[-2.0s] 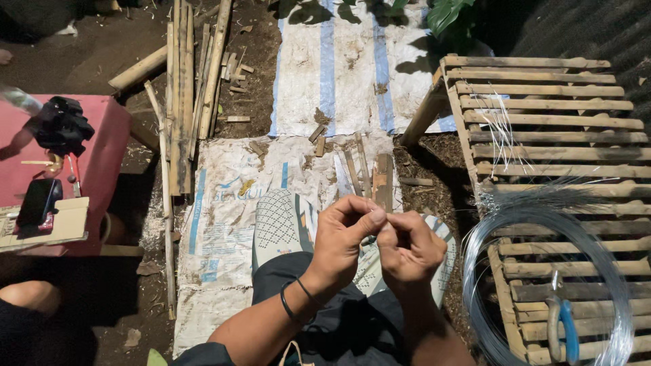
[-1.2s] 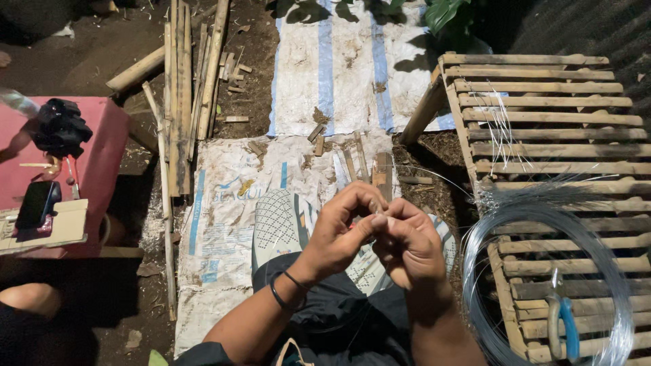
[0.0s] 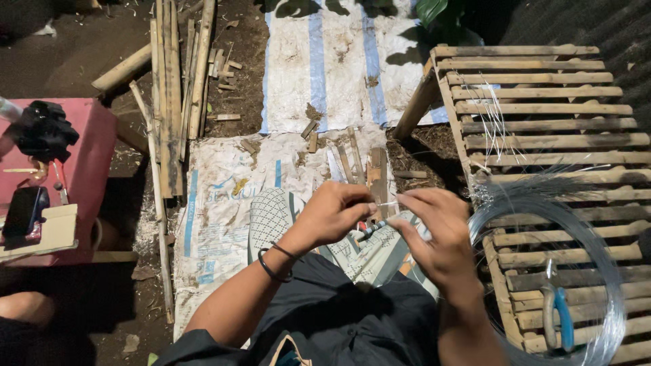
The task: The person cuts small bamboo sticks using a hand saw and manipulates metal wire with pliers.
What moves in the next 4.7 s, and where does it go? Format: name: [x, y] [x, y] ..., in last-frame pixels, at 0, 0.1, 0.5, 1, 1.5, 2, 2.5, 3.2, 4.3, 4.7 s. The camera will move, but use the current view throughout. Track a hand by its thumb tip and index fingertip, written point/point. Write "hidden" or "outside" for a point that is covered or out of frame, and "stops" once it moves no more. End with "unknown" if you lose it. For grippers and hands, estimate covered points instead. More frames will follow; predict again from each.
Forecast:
blue-handled pliers: [555, 306] [555, 306] [558, 297] [575, 298] [576, 325] [385, 228] [390, 231] [403, 244] [404, 253] [399, 252]
long thin wire strand: [437, 193] [431, 167] [431, 172] [420, 159] [438, 170] [437, 195] [440, 194] [425, 188] [431, 186] [451, 182]
left hand: [370, 208]/[373, 208] [365, 199]/[365, 206] [347, 180]/[350, 185] [344, 174]/[347, 180] [366, 182]/[369, 189] [367, 203]/[370, 209] [377, 211]/[379, 216] [384, 235]/[385, 250] [393, 245]/[391, 247] [389, 239]/[384, 231]
right hand: [397, 223]/[402, 204] [458, 251]/[480, 231] [535, 288]/[571, 285] [556, 295]/[584, 296] [517, 334]/[537, 298] [372, 236]/[385, 209] [369, 238]/[380, 216] [387, 232]/[398, 212] [381, 243]/[396, 227] [379, 250]/[386, 236]

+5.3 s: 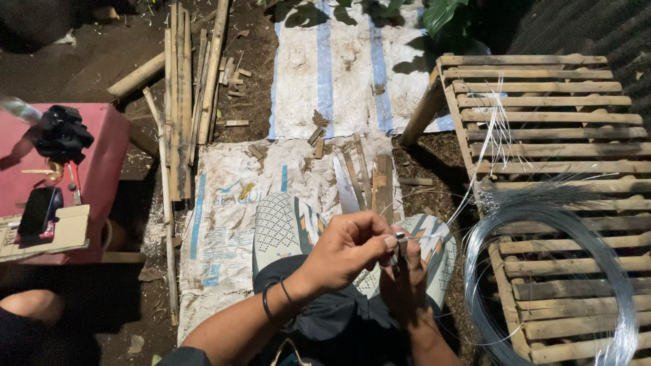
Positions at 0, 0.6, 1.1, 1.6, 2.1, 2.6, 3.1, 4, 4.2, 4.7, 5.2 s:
blue-handled pliers: [401, 258] [373, 300] [487, 320] [564, 315] stops
long thin wire strand: [470, 191] [467, 179] [451, 200] [457, 194] [468, 189] [469, 187] [456, 195] [447, 194] [445, 194] [449, 197] [453, 204]
short straight wire piece: hidden hidden hidden hidden hidden hidden hidden [331, 189] [319, 191] [322, 200] hidden
left hand: [391, 241]/[390, 245] [371, 209]/[371, 215] [291, 132]/[294, 136] [331, 158]/[332, 162] [377, 196]/[375, 183] [384, 215]/[393, 205] [384, 218]/[390, 208] [300, 155]/[298, 151] [273, 153]/[270, 152] [257, 173]/[213, 158] [351, 265]/[364, 244]
right hand: [380, 250]/[391, 239] [375, 313]/[367, 284] [470, 324]/[470, 292] [553, 312]/[578, 312] [394, 253]/[395, 211] [390, 238]/[403, 206] [384, 231]/[377, 231] [383, 235]/[379, 237] [383, 236]/[381, 237] [381, 238]/[380, 234] [371, 267]/[368, 254]

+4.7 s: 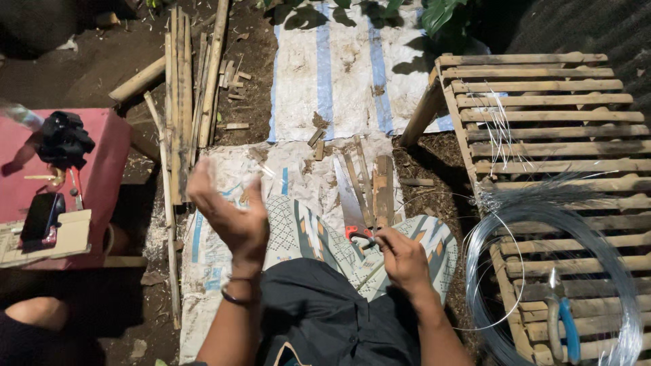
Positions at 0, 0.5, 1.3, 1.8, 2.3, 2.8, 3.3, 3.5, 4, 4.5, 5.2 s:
blue-handled pliers: [558, 314] [558, 314] [572, 311] [490, 321] [390, 257] [391, 260] [391, 265] [390, 271] [389, 273] [406, 316] hidden
long thin wire strand: [448, 197] [452, 204] [446, 198] [456, 210] [455, 212] [456, 213] [458, 212] [459, 211] [459, 211] [463, 210] [469, 209]
small bunch of cut wire pieces: hidden hidden hidden hidden hidden hidden hidden hidden hidden [377, 234] [407, 272]
left hand: [253, 175]/[209, 161] [350, 266]/[363, 246] [348, 216]/[339, 218] [369, 212]/[362, 220] [374, 237]/[369, 245] [378, 245]/[371, 251] [376, 252]/[370, 255] [379, 256]/[377, 248] [380, 252]/[398, 245] [374, 228]/[390, 224] [386, 271]/[404, 265]
right hand: [380, 239]/[378, 234] [370, 268]/[367, 255] [546, 312]/[583, 326] [456, 317]/[452, 298] [382, 270]/[394, 237] [385, 273]/[387, 243] [375, 285]/[376, 269] [378, 288]/[372, 271] [379, 291]/[374, 273] [408, 334]/[411, 310] [414, 280]/[401, 269]

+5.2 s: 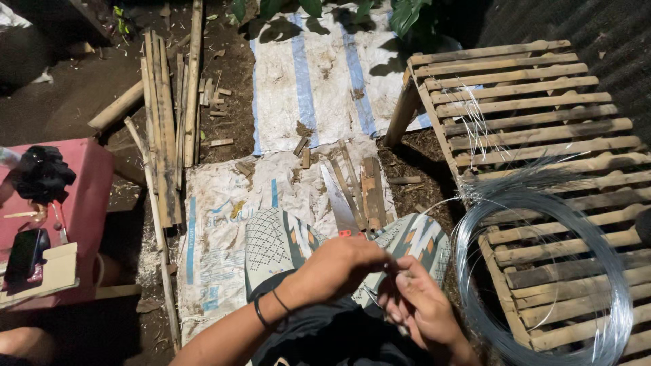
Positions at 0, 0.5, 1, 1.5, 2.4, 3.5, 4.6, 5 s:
long thin wire strand: [448, 200] [443, 199] [446, 198] [465, 197] [487, 195] [445, 198] [444, 204] [461, 200]
short straight wire piece: hidden hidden hidden [391, 286] [373, 283] [363, 280] [362, 223] [342, 201]
small bunch of cut wire pieces: [393, 268] [375, 276] [421, 197] [470, 123] stops
left hand: [373, 269]/[390, 262] [403, 359]/[406, 352] [390, 318]/[408, 313] [382, 305]/[393, 292] [360, 276]/[366, 275] [356, 266]/[357, 250] [375, 230]/[376, 224] [340, 202]/[323, 171]
right hand: [402, 275]/[389, 266] [384, 272]/[366, 274] [422, 210]/[413, 213] [451, 176]/[439, 173] [459, 202]/[454, 184] [427, 221]/[424, 212] [367, 233]/[365, 222] [405, 218]/[410, 211]

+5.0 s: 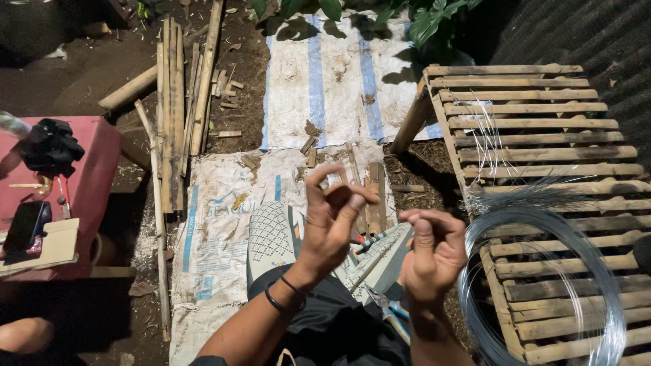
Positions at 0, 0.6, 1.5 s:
long thin wire strand: [478, 208] [500, 199] [484, 211]
short straight wire piece: [361, 198] [383, 214] [392, 230]
left hand: [358, 199]/[346, 167] [388, 218]/[394, 191] [396, 235]/[396, 224]
right hand: [420, 221]/[426, 215] [416, 232]/[418, 220] [407, 237]/[406, 228]

